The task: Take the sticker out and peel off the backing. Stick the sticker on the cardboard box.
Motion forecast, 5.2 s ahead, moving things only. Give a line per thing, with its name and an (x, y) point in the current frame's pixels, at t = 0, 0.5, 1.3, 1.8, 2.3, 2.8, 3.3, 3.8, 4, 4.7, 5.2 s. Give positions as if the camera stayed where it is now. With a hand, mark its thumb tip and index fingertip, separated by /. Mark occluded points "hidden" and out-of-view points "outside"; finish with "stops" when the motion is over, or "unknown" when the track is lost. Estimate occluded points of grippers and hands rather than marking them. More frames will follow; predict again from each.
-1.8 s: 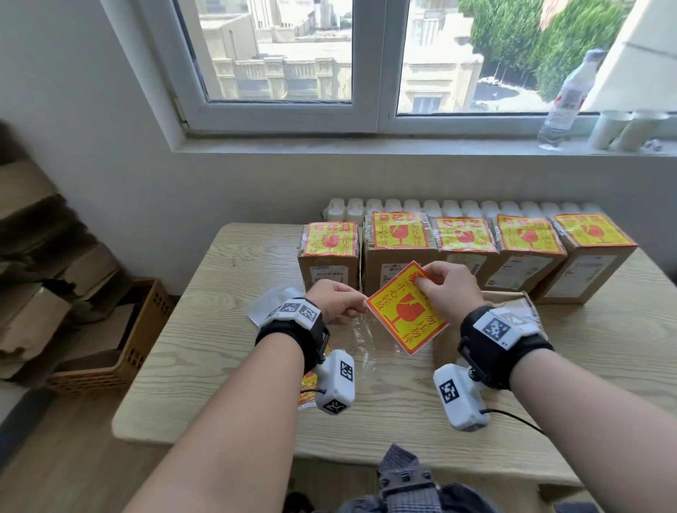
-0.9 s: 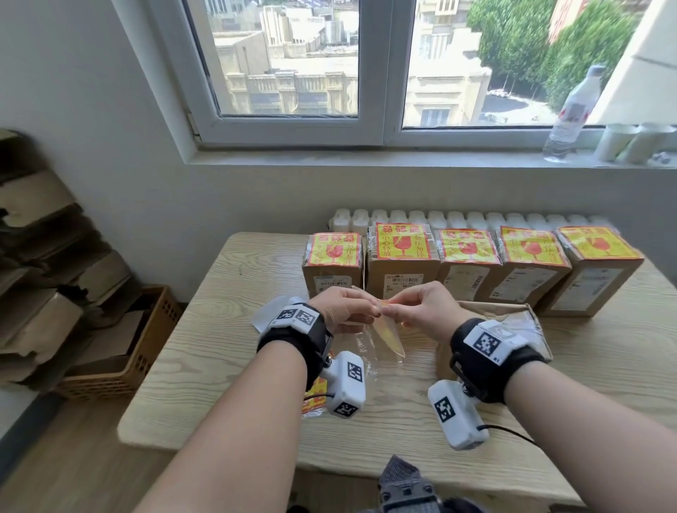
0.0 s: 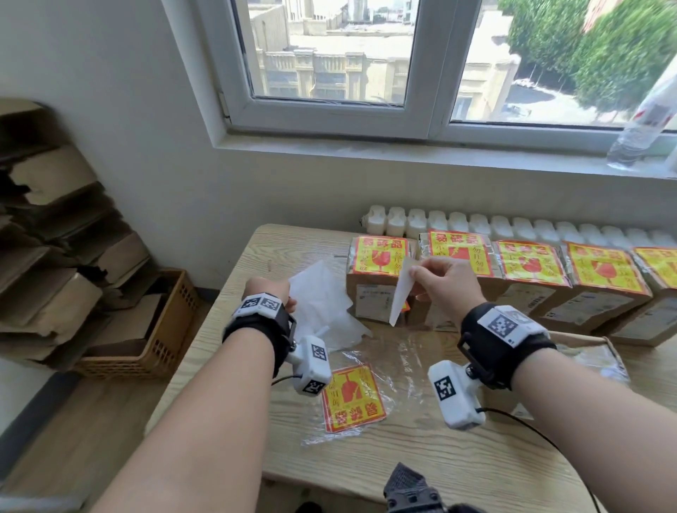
yellow and red fragile sticker: (402, 290) (389, 297) (467, 291) (555, 309) (577, 347) (582, 350) (580, 356) (579, 361) (578, 361) (576, 365) (571, 360)
white sticker backing sheet: (316, 296) (335, 323) stops
left hand: (282, 294)/(288, 296) (318, 295)/(321, 298) (431, 280)/(432, 283) (517, 311)/(503, 293) (557, 368)/(548, 344) (563, 358)/(552, 337) (565, 370)/(555, 348) (571, 375)/(552, 347) (568, 375)/(550, 346) (560, 379)/(532, 340) (566, 380)/(545, 324)
right hand: (413, 266)/(408, 275) (396, 276)/(393, 280) (486, 275)/(485, 284) (580, 320)/(583, 313) (607, 366)/(605, 345) (610, 362)/(613, 346) (610, 376)/(606, 353) (606, 382)/(607, 361) (605, 382)/(606, 361) (594, 390)/(603, 364) (581, 381)/(589, 330)

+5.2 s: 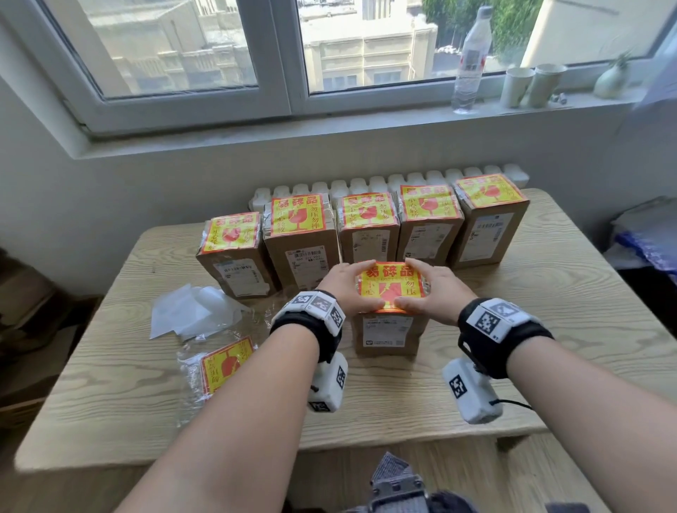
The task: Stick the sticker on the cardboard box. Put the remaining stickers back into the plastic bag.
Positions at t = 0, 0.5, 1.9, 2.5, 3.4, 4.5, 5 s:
yellow and red fragile sticker: (390, 287) (383, 284) (92, 203) (154, 214) (191, 237) (191, 237) (164, 233)
small cardboard box: (388, 318) (382, 313) (115, 243) (159, 235) (188, 256) (180, 256) (176, 255)
left hand: (383, 304)/(372, 262) (368, 288)/(331, 255) (45, 197)/(54, 225) (116, 201)/(124, 219) (153, 237)/(166, 249) (159, 239)/(157, 241) (125, 236)/(131, 234)
right hand: (394, 302)/(407, 258) (389, 291)/(411, 267) (98, 182)/(112, 200) (158, 211)/(171, 202) (225, 258)/(210, 217) (210, 249)/(209, 225) (208, 252)/(210, 256)

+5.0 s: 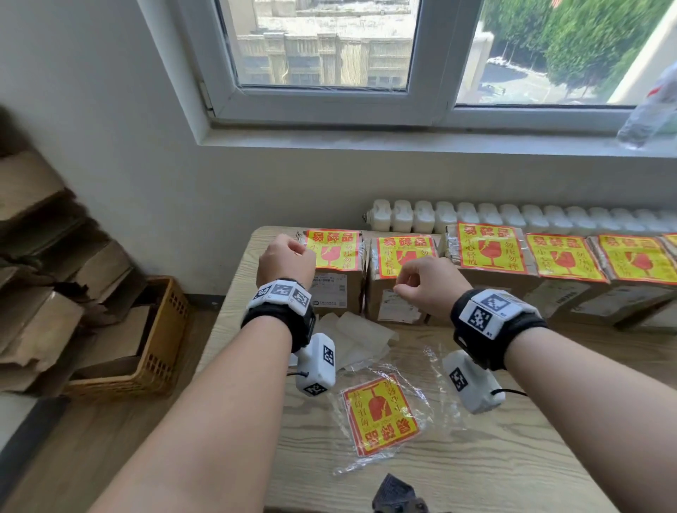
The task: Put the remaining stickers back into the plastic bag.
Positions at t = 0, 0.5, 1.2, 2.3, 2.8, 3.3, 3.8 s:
clear plastic bag with fragile stickers: (380, 414) (380, 414) (436, 394) (465, 397) (424, 379) (362, 397) (355, 402)
left hand: (300, 250)/(304, 248) (377, 320)/(383, 323) (419, 385)/(403, 330) (450, 340)/(421, 331) (405, 377)/(396, 363) (346, 392)/(316, 380) (327, 390)/(306, 375)
right hand: (395, 284)/(398, 290) (437, 363)/(454, 356) (457, 340)/(459, 356) (487, 393)/(478, 394) (443, 365)/(447, 356) (393, 378)/(396, 363) (382, 374)/(386, 371)

